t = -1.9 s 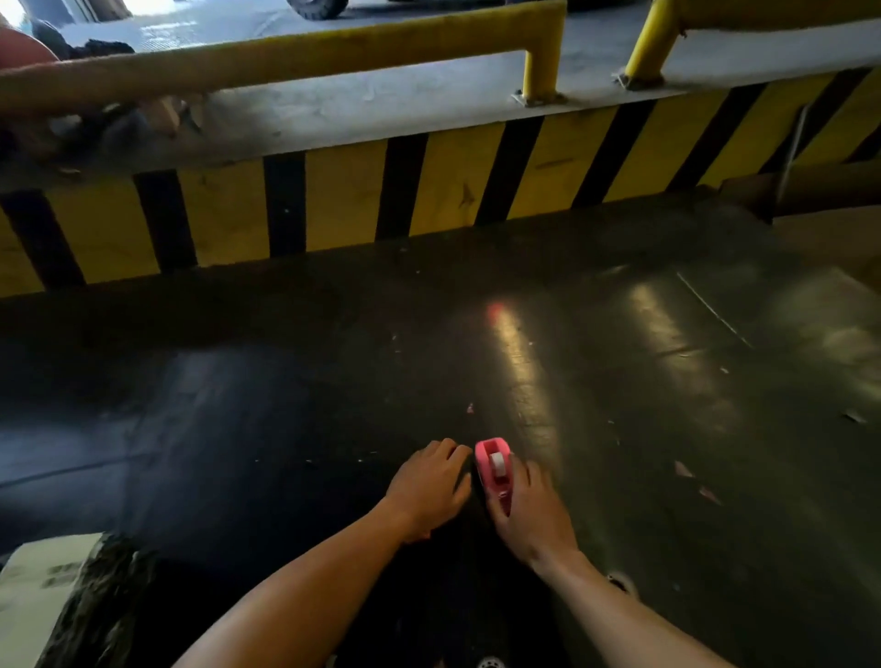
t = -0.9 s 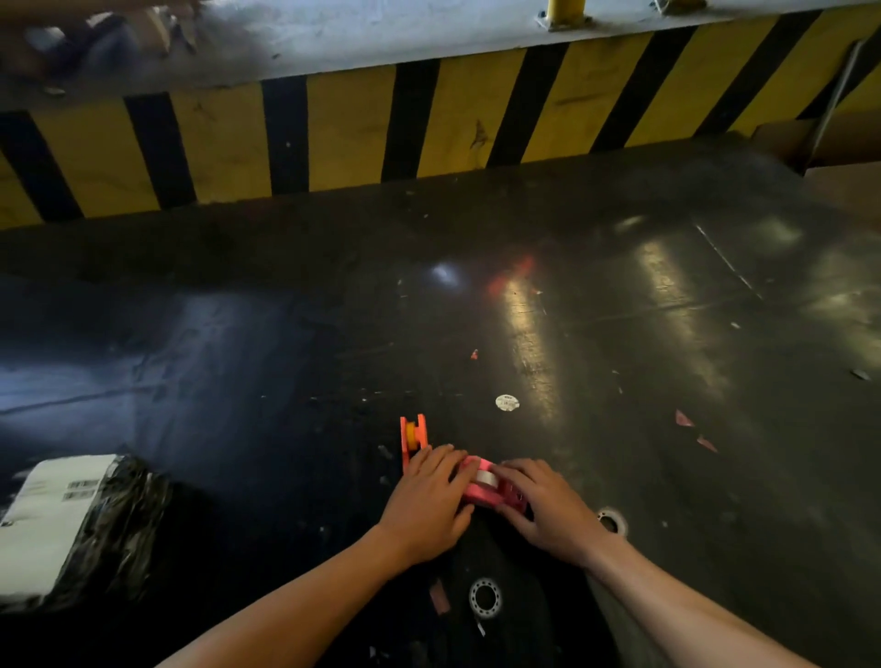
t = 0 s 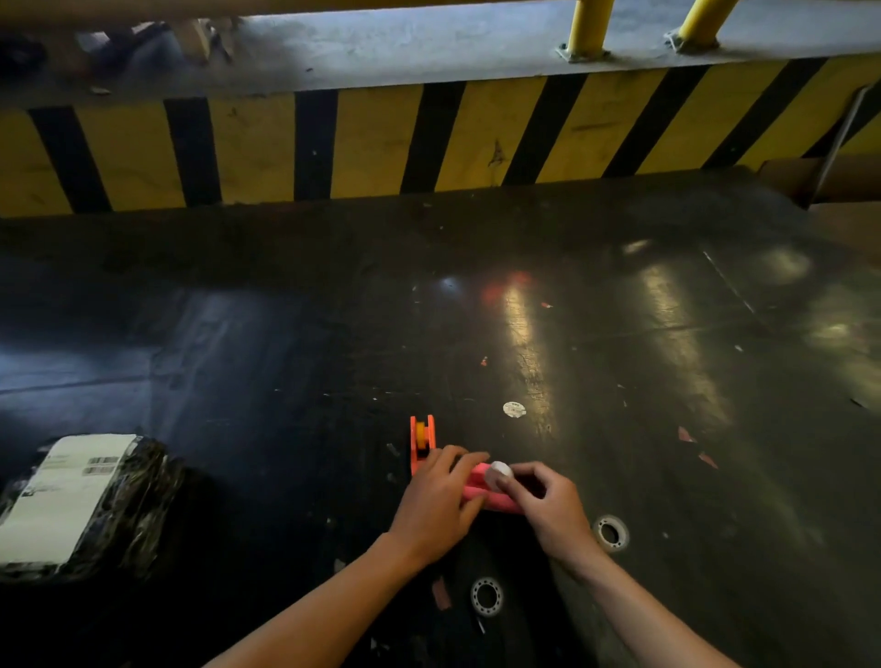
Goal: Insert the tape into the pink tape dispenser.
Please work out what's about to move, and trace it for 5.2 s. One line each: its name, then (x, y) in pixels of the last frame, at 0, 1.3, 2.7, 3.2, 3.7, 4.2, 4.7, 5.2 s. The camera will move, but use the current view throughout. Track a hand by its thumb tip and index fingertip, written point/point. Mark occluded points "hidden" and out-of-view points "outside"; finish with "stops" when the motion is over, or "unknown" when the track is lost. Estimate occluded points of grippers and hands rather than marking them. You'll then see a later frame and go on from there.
pink tape dispenser: (490, 490) (480, 511) (480, 511) (480, 511) (480, 511) (489, 490) (491, 491) (484, 493)
white tape roll: (498, 475) (526, 554) stops
clear tape roll: (611, 533) (611, 533) (485, 492) (487, 498) (486, 483) (490, 477) (482, 480) hidden
small clear tape spool: (498, 475) (457, 512) (470, 492) (487, 501) (486, 485) hidden hidden hidden
left hand: (490, 490)/(487, 451) (460, 522)/(466, 497) (474, 498)/(476, 476) (477, 504)/(469, 480) (478, 486)/(473, 467) (481, 488)/(482, 433) (476, 483)/(483, 463) (476, 481)/(483, 468)
right hand: (495, 476)/(498, 475) (514, 560)/(528, 552) (490, 480)/(472, 474) (497, 482)/(486, 487) (489, 490)/(486, 466) (499, 479)/(498, 474) (492, 485)/(495, 485) (489, 478)/(485, 475)

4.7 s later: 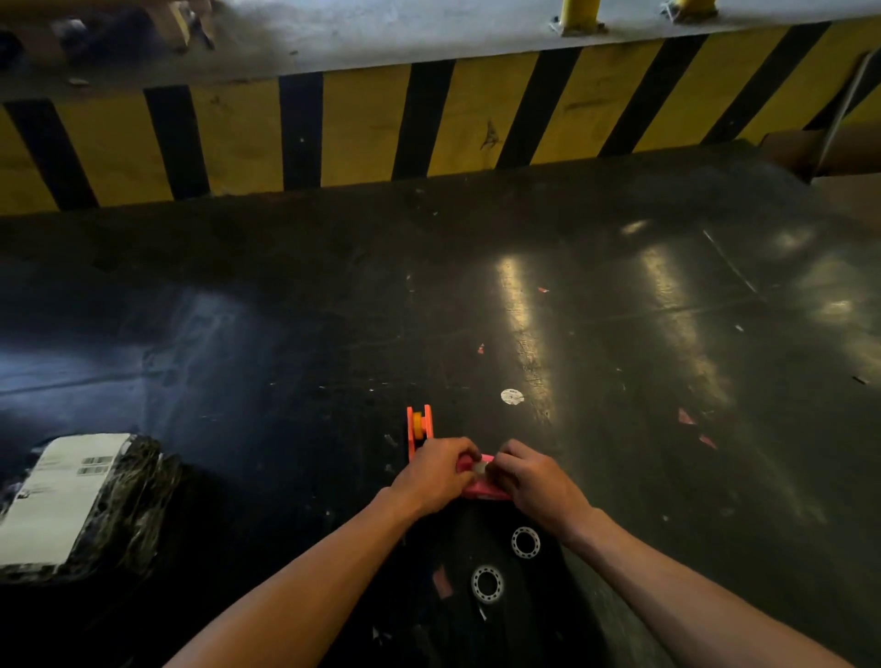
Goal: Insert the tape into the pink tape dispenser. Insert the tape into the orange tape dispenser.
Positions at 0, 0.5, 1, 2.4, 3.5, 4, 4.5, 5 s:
pink tape dispenser: (485, 482) (478, 483) (480, 484) (495, 481) (480, 460) (497, 403) (497, 414) (497, 414)
orange tape dispenser: (420, 428) (420, 428) (420, 428) (420, 428) (420, 428) (420, 428) (422, 441) (438, 475)
orange dispenser side panel: (410, 431) (410, 431) (410, 431) (410, 431) (410, 431) (410, 431) (411, 440) (423, 477)
clear tape roll: (480, 468) hidden hidden (489, 475) (487, 453) (498, 401) stops
yellow tape roll: (418, 424) (418, 424) (418, 424) (418, 424) (418, 424) (418, 424) (421, 428) (437, 457)
left hand: (474, 471)/(480, 451) (474, 470)/(481, 457) (477, 472)/(482, 458) (479, 477)/(482, 461) (393, 487)/(365, 452) (395, 484)/(374, 448) (408, 436)/(417, 429) (425, 462)/(422, 458)
right hand: (490, 474)/(494, 474) (487, 467)/(483, 464) (490, 464)/(503, 448) (525, 479)/(528, 485) (484, 483)/(497, 451) (474, 423)/(519, 408) (429, 434)/(422, 429) (444, 463)/(444, 459)

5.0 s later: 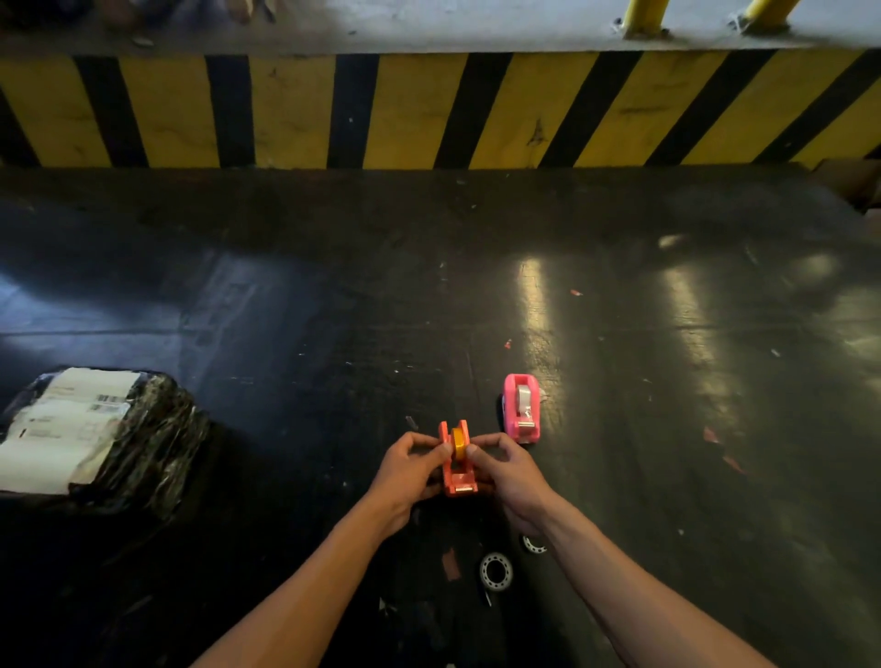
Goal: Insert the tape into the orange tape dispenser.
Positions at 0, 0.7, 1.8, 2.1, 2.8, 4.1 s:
orange tape dispenser: (458, 460) (479, 481) (502, 472) (520, 473) (529, 478) (470, 487)
orange dispenser side panel: (446, 459) (424, 483) (409, 487) stops
clear tape roll: (496, 572) (496, 572) (496, 572) (496, 572) (480, 508) (469, 458)
yellow tape roll: (458, 442) (472, 460) (446, 485) hidden hidden hidden
left hand: (447, 446)/(443, 442) (430, 466)/(420, 456) (453, 493)/(453, 465) (462, 503)/(465, 471) (498, 515)/(493, 493) (469, 453)/(472, 440)
right hand: (466, 449)/(465, 445) (478, 462)/(476, 453) (502, 455)/(504, 444) (523, 459)/(524, 447) (534, 462)/(532, 453) (475, 472)/(477, 438)

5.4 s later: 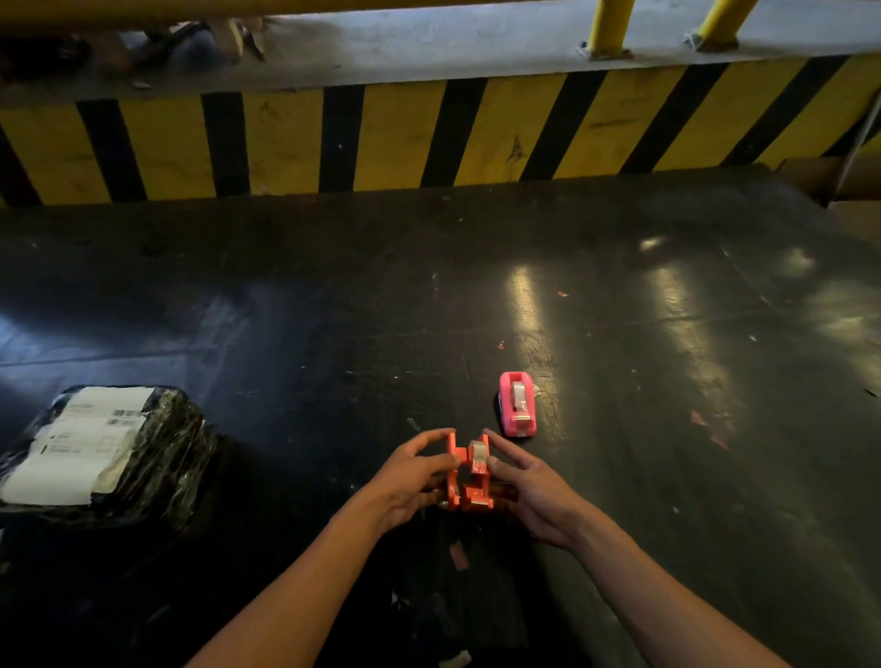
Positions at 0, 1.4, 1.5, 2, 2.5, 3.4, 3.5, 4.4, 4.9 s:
orange tape dispenser: (478, 474) (449, 469) (446, 473) (449, 478) (446, 475) (450, 533) (447, 534) (458, 529) (458, 530)
orange dispenser side panel: (453, 470) (433, 476) (432, 479) (436, 484) (432, 482) (446, 546) (444, 545) (454, 540) (454, 542)
clear tape roll: (478, 456) (439, 455) (437, 460) (444, 464) (440, 461) (445, 527) stops
left hand: (462, 458)/(458, 432) (437, 470)/(430, 454) (434, 472)/(429, 454) (435, 475)/(429, 445) (435, 476)/(424, 448) (447, 544)/(441, 510) stops
right hand: (485, 465)/(479, 433) (452, 495)/(455, 460) (457, 483)/(452, 465) (464, 491)/(451, 469) (450, 509)/(453, 473) (454, 520)/(467, 527) (449, 518)/(464, 529) (497, 513)/(497, 522) (496, 526)/(484, 520)

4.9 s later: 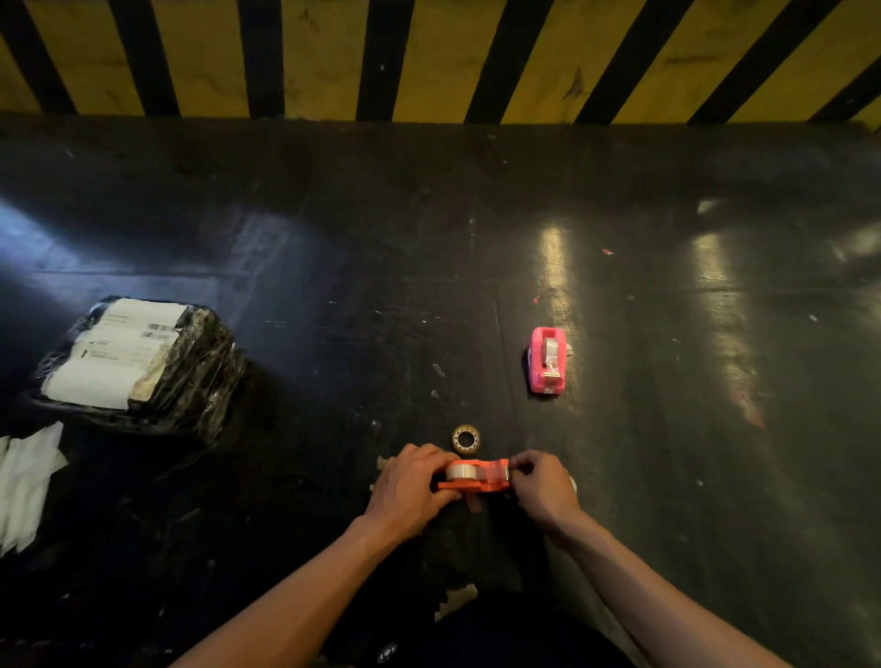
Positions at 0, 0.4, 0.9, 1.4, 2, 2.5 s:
orange tape dispenser: (475, 475) (475, 475) (473, 475) (454, 469) (488, 353) (488, 357)
orange dispenser side panel: (472, 486) (472, 485) (471, 484) (450, 478) (481, 353) (479, 358)
clear tape roll: (463, 471) (461, 471) (461, 469) (455, 462) (491, 342) (490, 346)
left hand: (461, 488)/(461, 453) (460, 485)/(459, 449) (441, 490)/(457, 438) (408, 449)/(397, 411) (412, 447)/(398, 414) (446, 455)/(435, 406)
right hand: (514, 476)/(502, 469) (515, 507)/(474, 478) (503, 480)/(505, 464) (458, 485)/(458, 449) (474, 355)/(506, 340) (497, 418)/(521, 385)

